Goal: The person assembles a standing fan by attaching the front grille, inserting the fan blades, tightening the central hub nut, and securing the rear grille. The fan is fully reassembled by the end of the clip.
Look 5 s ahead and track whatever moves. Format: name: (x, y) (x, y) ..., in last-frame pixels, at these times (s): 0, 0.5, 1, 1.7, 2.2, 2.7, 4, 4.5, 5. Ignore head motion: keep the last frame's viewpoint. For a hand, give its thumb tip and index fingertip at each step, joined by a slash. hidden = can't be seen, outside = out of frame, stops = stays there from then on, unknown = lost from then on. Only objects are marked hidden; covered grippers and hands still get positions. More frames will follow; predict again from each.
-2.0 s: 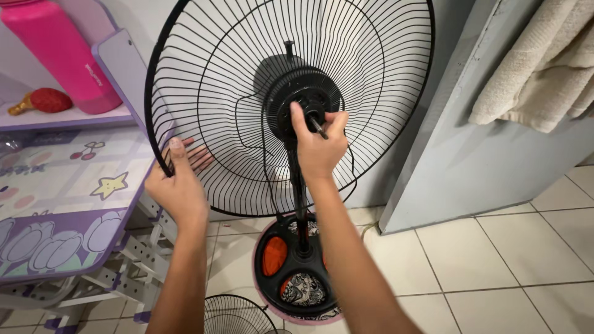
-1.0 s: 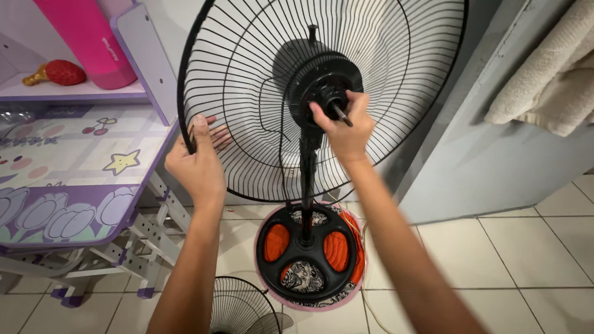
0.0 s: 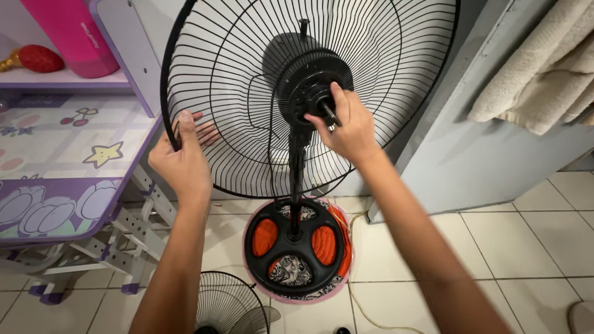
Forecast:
translucent gray three-blade fan propeller: (212, 330) (212, 330) (212, 330) (212, 330) outside outside (387, 191) (349, 139) (345, 132)
black grille locking ring nut: (322, 104) (320, 104) (321, 107) (333, 108) (333, 108) (333, 108) (333, 108) (333, 108) hidden
black standing fan with rear wire grille: (313, 88) (308, 86) (309, 89) (323, 78) stops
left hand: (184, 114)/(199, 118) (183, 116)/(197, 119) (184, 120)/(197, 120) outside/(235, 310) outside/(231, 321) outside/(211, 319) (367, 235)/(351, 199) (353, 161)/(341, 122) (346, 150)/(333, 111)
right hand: (308, 117)/(335, 84) (304, 94)/(328, 95) (303, 116)/(330, 102) (327, 289)/(328, 275) (342, 292)/(339, 283) (320, 286)/(318, 281) (383, 225)/(393, 193) (359, 159)/(365, 128) (355, 149)/(356, 119)

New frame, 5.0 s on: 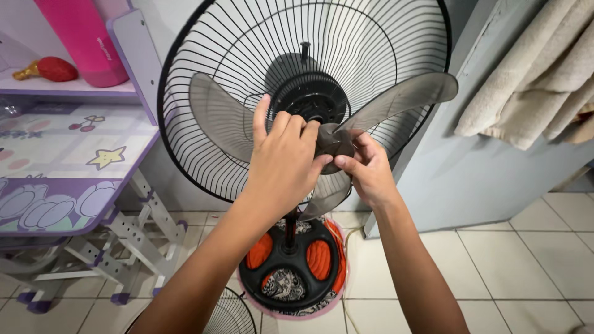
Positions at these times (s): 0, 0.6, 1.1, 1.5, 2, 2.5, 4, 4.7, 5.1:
translucent gray three-blade fan propeller: (332, 146) (327, 126) (326, 124) (327, 127) (329, 116) (324, 112) (323, 132) (323, 133) (332, 133)
left hand: (327, 158)/(316, 123) (319, 139)/(315, 100) (319, 135)/(319, 100) (317, 135)/(311, 97) (325, 141)/(333, 131) (324, 133)/(333, 130) (326, 143)/(328, 115) (332, 140)/(334, 117) (335, 132)/(340, 116)
right hand: (338, 160)/(341, 133) (331, 138)/(345, 116) (324, 140)/(328, 131) (348, 236)/(356, 234) (307, 259)/(310, 256) (296, 272)/(295, 269) (351, 148)/(362, 129) (367, 151)/(366, 130) (352, 150)/(364, 131)

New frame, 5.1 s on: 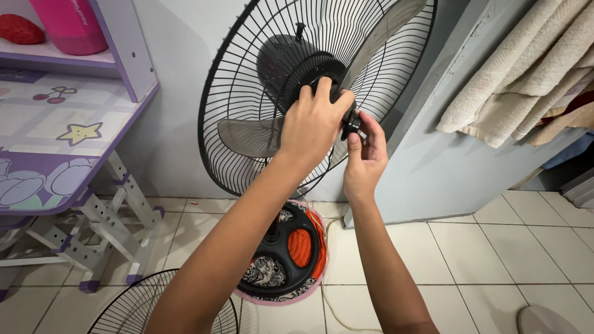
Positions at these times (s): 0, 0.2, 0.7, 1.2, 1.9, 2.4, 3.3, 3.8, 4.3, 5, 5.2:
left hand: (336, 113)/(344, 97) (336, 114)/(343, 98) (333, 121)/(344, 95) (318, 116)/(346, 84) (315, 114)/(345, 85) (321, 116)/(344, 85) (321, 116)/(343, 86) (323, 115)/(344, 85) (318, 117)/(346, 89) (339, 133)/(361, 98) (338, 137)/(360, 98)
right hand: (352, 133)/(363, 115) (348, 133)/(362, 115) (338, 132)/(354, 116) (328, 129)/(352, 118) (374, 131)/(365, 111) (361, 130)/(362, 110) (353, 129)/(359, 108) (338, 125)/(356, 108) (366, 100)/(370, 88) (344, 134)/(363, 112) (348, 133)/(359, 111)

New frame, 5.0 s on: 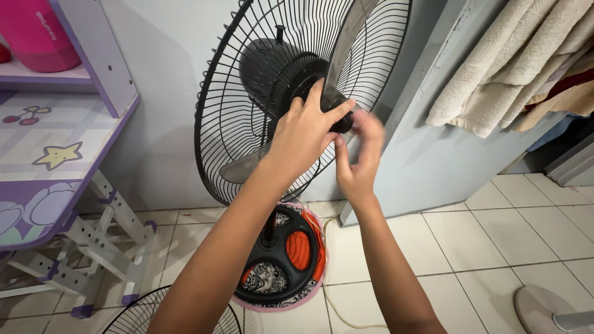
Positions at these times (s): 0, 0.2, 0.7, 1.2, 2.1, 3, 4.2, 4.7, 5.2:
left hand: (333, 136)/(353, 100) (332, 141)/(352, 100) (327, 134)/(356, 99) (325, 132)/(356, 104) (308, 127)/(334, 81) (303, 120)/(335, 83) (307, 121)/(336, 87) (311, 122)/(339, 87) (314, 127)/(339, 86)
right hand: (339, 137)/(356, 114) (342, 135)/(352, 113) (331, 139)/(354, 124) (332, 136)/(356, 116) (326, 137)/(366, 105) (329, 133)/(348, 105) (331, 120)/(350, 115) (338, 112)/(359, 96) (347, 127)/(352, 113)

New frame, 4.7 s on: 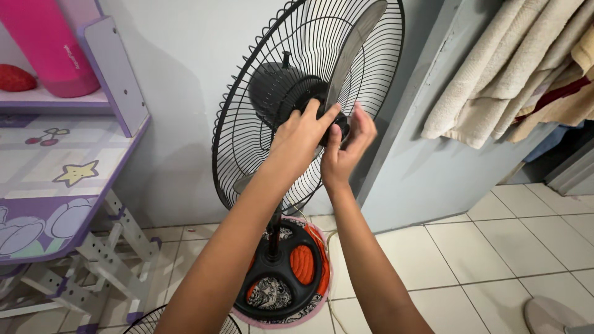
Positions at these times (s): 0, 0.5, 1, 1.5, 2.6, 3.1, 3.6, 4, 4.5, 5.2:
black round blade cap: (341, 131) (343, 136) (355, 145) (349, 138) (348, 137) (344, 137) (342, 134) (342, 135) (342, 137) (338, 140)
left hand: (312, 136)/(338, 105) (315, 141)/(338, 104) (314, 145)/(339, 106) (318, 142)/(341, 103) (312, 143)/(337, 103) (313, 141)/(337, 102) (324, 156)/(344, 107) (328, 147)/(344, 117) (331, 152)/(350, 120) (324, 154)/(343, 113)
right hand: (337, 128)/(356, 113) (346, 141)/(351, 128) (370, 149)/(360, 138) (365, 141)/(356, 124) (353, 143)/(356, 125) (339, 143)/(353, 126) (330, 137)/(351, 131) (329, 145)/(362, 123) (336, 137)/(348, 135) (334, 138)/(349, 152)

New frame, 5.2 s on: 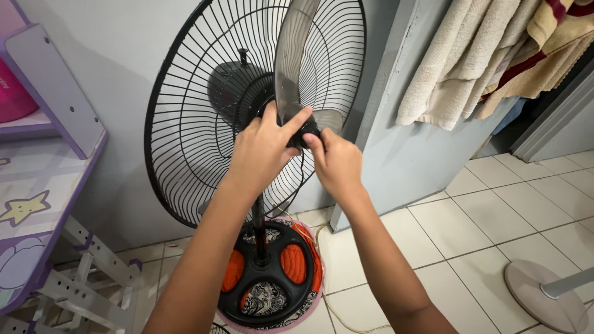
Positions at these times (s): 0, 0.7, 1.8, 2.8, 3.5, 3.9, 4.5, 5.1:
right hand: (305, 134)/(322, 146) (297, 136)/(320, 144) (297, 151)/(317, 124) (299, 147)/(311, 123) (290, 138)/(313, 147) (297, 147)/(314, 126) (295, 145)/(313, 131) (292, 143)/(313, 138)

